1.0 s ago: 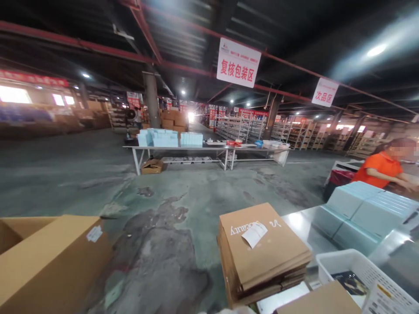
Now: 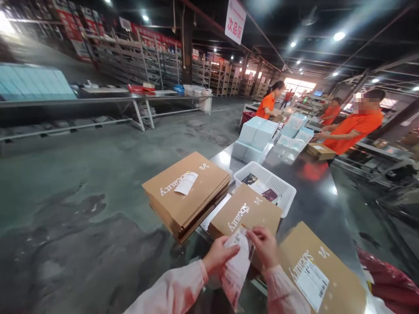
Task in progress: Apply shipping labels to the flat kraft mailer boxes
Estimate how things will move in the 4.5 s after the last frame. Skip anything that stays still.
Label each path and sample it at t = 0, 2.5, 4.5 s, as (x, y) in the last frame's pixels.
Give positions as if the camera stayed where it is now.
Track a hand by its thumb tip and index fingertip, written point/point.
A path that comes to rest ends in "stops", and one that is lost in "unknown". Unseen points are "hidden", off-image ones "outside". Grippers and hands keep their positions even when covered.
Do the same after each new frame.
strip of white shipping labels: (236, 264) (218, 267) (231, 252)
white shipping label: hidden (240, 227) (308, 279)
left hand: (240, 247)/(235, 248) (210, 269)/(206, 283) unknown
right hand: (248, 228)/(249, 231) (243, 214)/(253, 205) (244, 225)/(244, 227)

